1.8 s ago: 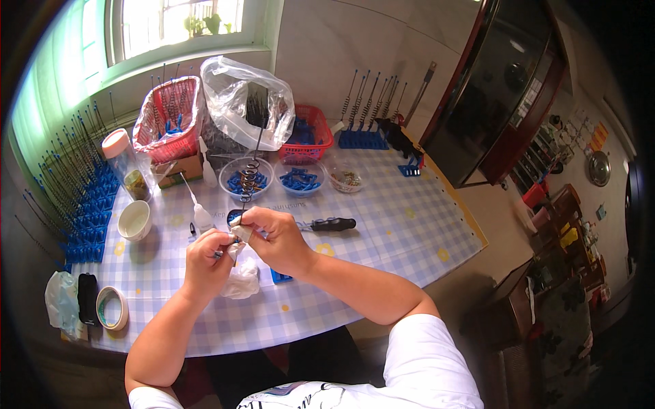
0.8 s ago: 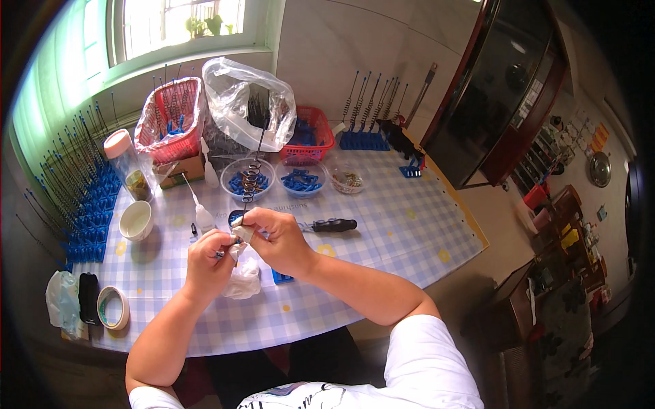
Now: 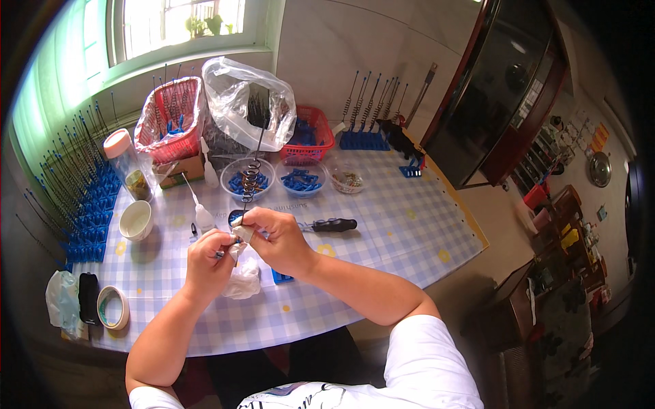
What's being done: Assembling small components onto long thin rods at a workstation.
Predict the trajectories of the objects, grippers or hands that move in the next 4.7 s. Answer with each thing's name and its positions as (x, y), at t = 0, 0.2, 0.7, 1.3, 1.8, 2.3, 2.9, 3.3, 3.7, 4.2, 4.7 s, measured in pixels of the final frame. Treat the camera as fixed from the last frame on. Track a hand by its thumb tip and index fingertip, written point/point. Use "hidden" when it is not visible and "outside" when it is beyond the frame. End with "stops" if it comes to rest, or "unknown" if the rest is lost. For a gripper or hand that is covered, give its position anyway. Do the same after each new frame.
black coiled antenna rod with blue tip: (252, 177) (251, 177) (252, 177) (265, 175) (271, 176) (272, 176) (272, 178) (272, 176) stops

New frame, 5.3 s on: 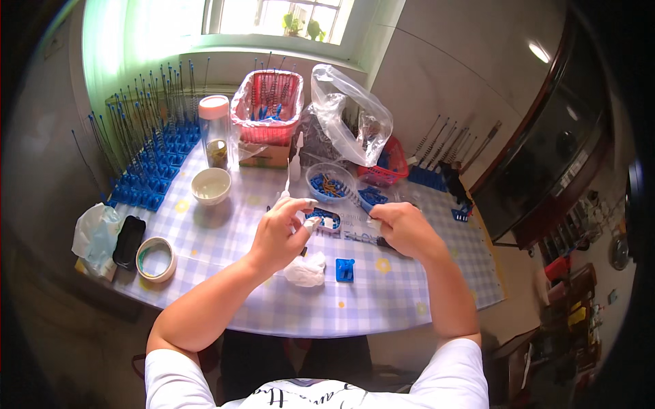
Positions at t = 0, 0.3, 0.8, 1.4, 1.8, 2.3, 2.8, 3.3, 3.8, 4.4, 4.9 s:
black coiled antenna rod with blue tip: (350, 194) (362, 225) (363, 226) (377, 225) (404, 215) (390, 215) (388, 215) (388, 215) (404, 212) (396, 219) (399, 219)
left hand: (313, 226)/(312, 208) (316, 231)/(318, 209) (310, 239)/(319, 232) (325, 248)/(324, 243) (314, 246)/(320, 232) (307, 214)/(320, 208) (304, 178)/(306, 177) (312, 179)/(309, 173) (341, 230)/(343, 215) (344, 238)/(346, 225) (340, 236)/(346, 225)
right hand: (381, 225)/(371, 217) (406, 236)/(403, 235) (403, 235)/(403, 225) (361, 234)/(352, 227) (385, 218)/(379, 214) (372, 217)/(369, 213) (370, 218)/(365, 214) (370, 218)/(366, 213) (386, 213)/(379, 214) (380, 224)/(372, 223) (382, 226)/(373, 224)

